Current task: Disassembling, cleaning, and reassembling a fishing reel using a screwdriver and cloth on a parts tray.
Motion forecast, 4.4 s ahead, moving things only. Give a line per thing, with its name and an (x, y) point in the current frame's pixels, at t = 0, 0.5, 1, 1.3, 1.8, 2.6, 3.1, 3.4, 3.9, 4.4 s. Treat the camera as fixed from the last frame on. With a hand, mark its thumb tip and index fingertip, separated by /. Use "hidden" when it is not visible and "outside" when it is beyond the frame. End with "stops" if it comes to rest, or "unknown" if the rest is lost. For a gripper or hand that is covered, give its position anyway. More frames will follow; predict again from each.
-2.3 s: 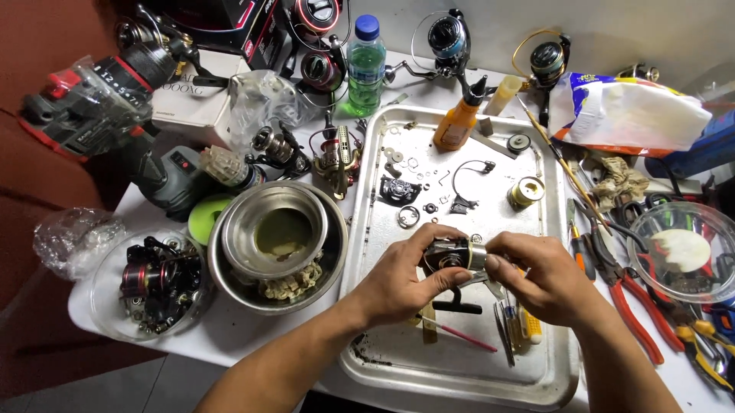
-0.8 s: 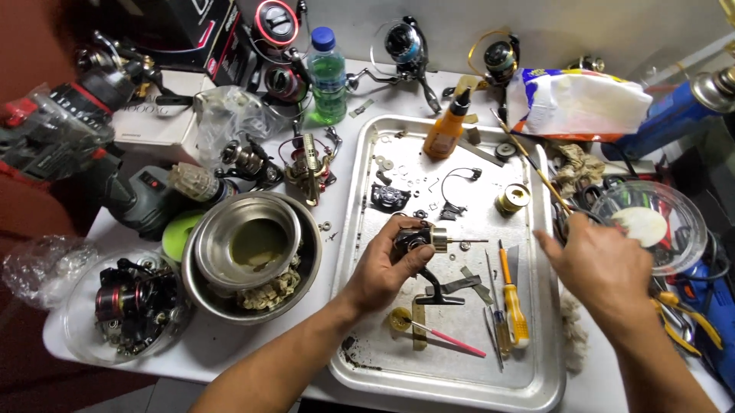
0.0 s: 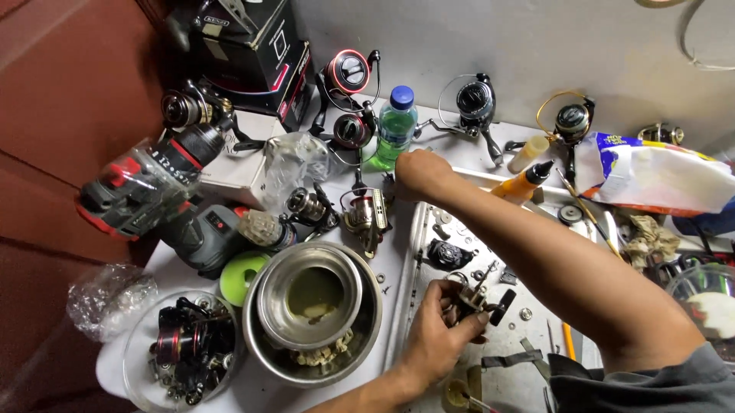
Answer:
black fishing reel body with bare shaft: (465, 303) (466, 311) (472, 336) (494, 354) (502, 356) (459, 333) (462, 331) (451, 321) (454, 321) (466, 331)
reel crank handle with black knob: (389, 186) (405, 160) (465, 277) (513, 371) (518, 360) (504, 349) (543, 355) (510, 339) (515, 372) (502, 353)
left hand: (486, 316)/(466, 295) (485, 332)/(473, 296) (468, 323)/(483, 316) (498, 361)/(507, 346) (517, 388)/(527, 349) (492, 343)/(479, 329) (494, 344)/(487, 334) (480, 332)/(472, 321) (483, 332)/(476, 323) (487, 352)/(485, 327)
right hand: (401, 179)/(410, 181) (407, 160)/(414, 154) (557, 352)/(565, 345) (518, 388)/(527, 386) (517, 378)/(532, 371) (513, 374)/(500, 342) (565, 380)/(549, 354) (535, 362)/(523, 346) (531, 410)/(525, 393) (509, 365)/(496, 355)

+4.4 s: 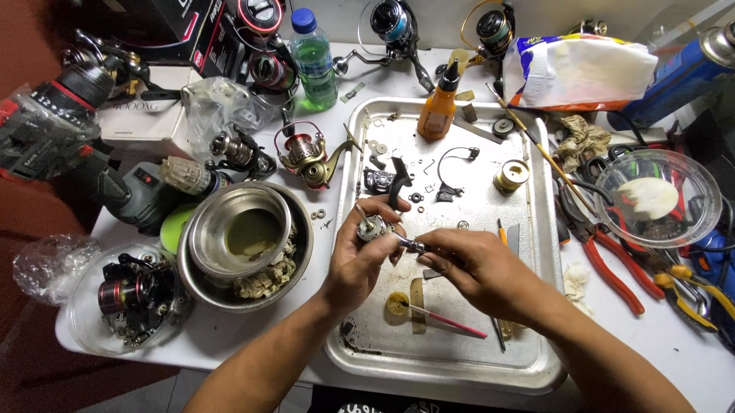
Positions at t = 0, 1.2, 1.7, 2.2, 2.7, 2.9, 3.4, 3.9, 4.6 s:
black fishing reel body with bare shaft: (374, 228) (367, 229) (372, 239) (371, 246) (373, 252) (376, 256) (375, 257) (375, 265) (375, 272)
reel crank handle with black knob: (416, 247) (441, 228) (442, 241) (439, 241) (450, 233) (446, 226) (448, 226) (449, 230) (464, 246)
left hand: (393, 242)/(396, 223) (398, 237)/(393, 228) (399, 242)/(395, 230) (397, 245)/(393, 238) (397, 251)/(392, 245) (399, 253)/(395, 249) (399, 255)/(395, 251) (401, 261)/(394, 256) (404, 265)/(396, 264)
right hand: (422, 255)/(412, 251) (462, 219)/(452, 204) (448, 251)/(450, 237) (444, 243)/(445, 232) (427, 239)/(418, 248) (429, 230)/(416, 246) (427, 236)/(418, 247) (426, 244)/(418, 251) (425, 254)/(416, 265)

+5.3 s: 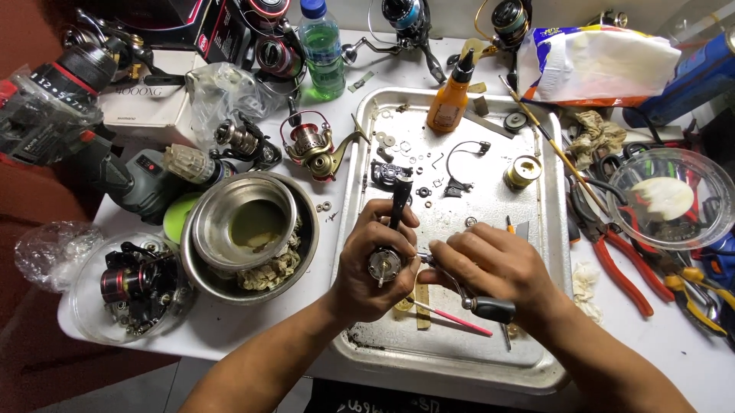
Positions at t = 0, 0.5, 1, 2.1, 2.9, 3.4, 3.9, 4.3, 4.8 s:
black fishing reel body with bare shaft: (386, 262) (367, 261) (386, 279) (413, 287) (382, 260) (370, 258) (370, 244) (390, 244) (384, 236)
reel crank handle with black knob: (458, 288) (459, 263) (455, 298) (469, 321) (446, 262) (430, 252) (432, 266) (445, 242) (433, 253)
left hand: (416, 262)/(409, 254) (402, 256)/(390, 252) (413, 273)/(410, 270) (441, 294)/(435, 269) (411, 267)/(410, 248) (409, 264)/(405, 252) (400, 245)/(397, 232) (411, 250)/(411, 240) (406, 242)/(405, 235)
right hand: (424, 262)/(428, 248) (462, 235)/(435, 275) (437, 260)/(433, 290) (433, 275)/(421, 275) (436, 259)/(424, 232) (441, 252)/(430, 239) (453, 299)/(448, 288) (466, 256)/(463, 229) (449, 286)/(444, 258)

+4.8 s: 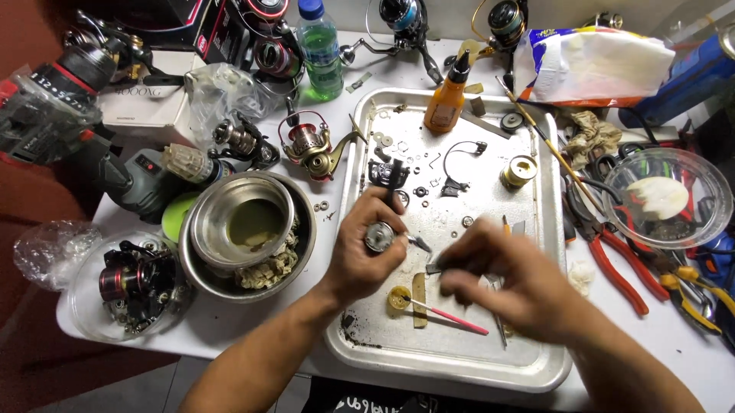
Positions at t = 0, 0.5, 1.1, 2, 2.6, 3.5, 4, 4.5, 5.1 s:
black fishing reel body with bare shaft: (380, 235) (363, 230) (355, 224) (370, 232) (368, 241) (474, 204) (477, 204) (491, 199) (495, 220)
reel crank handle with black knob: (427, 251) (419, 267) (425, 252) (424, 264) (420, 269) (435, 227) (420, 222) (442, 244) (438, 239)
left hand: (401, 240)/(400, 234) (393, 239)/(392, 233) (387, 235)/(386, 231) (396, 240)/(395, 235) (393, 251)/(400, 242) (423, 236)/(425, 239) (406, 227)/(403, 224) (424, 267)/(428, 265) (419, 253)/(411, 255)
right hand: (443, 284)/(439, 256) (430, 301)/(436, 284) (437, 274)/(447, 254) (435, 301)/(446, 286) (409, 293)/(407, 284) (543, 215)/(515, 263) (523, 226)/(513, 275) (545, 205)/(520, 254) (552, 233)/(534, 280)

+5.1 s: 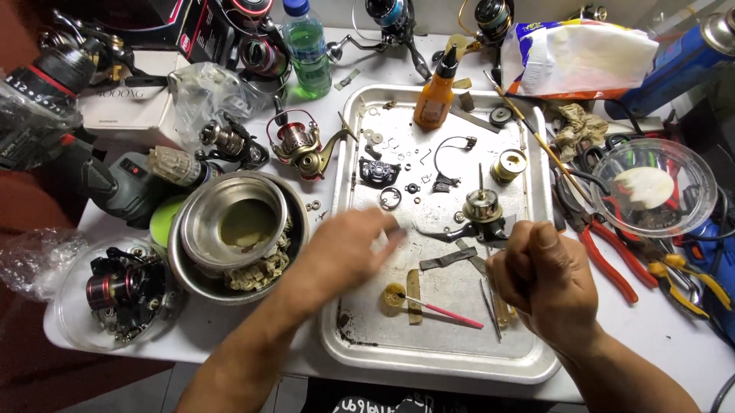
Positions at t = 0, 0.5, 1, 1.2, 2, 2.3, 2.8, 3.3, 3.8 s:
black fishing reel body with bare shaft: (485, 215) (493, 225) (502, 222) (505, 220) (517, 218) (519, 231) (523, 223) (516, 226) (508, 218)
reel crank handle with black knob: (430, 234) (451, 255) (451, 257) (435, 226) (461, 265) (452, 280) (454, 258) (433, 228) (454, 250)
left hand: (411, 249)/(403, 251) (429, 260)/(420, 271) (433, 291)/(417, 291) (418, 243)/(406, 247) (445, 287)/(425, 285) (430, 296)/(423, 296) (439, 286)/(419, 282) (422, 236)/(419, 239) (430, 267)/(420, 274)
right hand: (541, 226)/(525, 273) (558, 232)/(534, 285) (576, 230)/(547, 279) (585, 235)/(551, 285) (577, 267)/(543, 299) (572, 312)/(544, 342) (566, 290)/(540, 324) (566, 296)/(538, 327) (563, 264)/(532, 296)

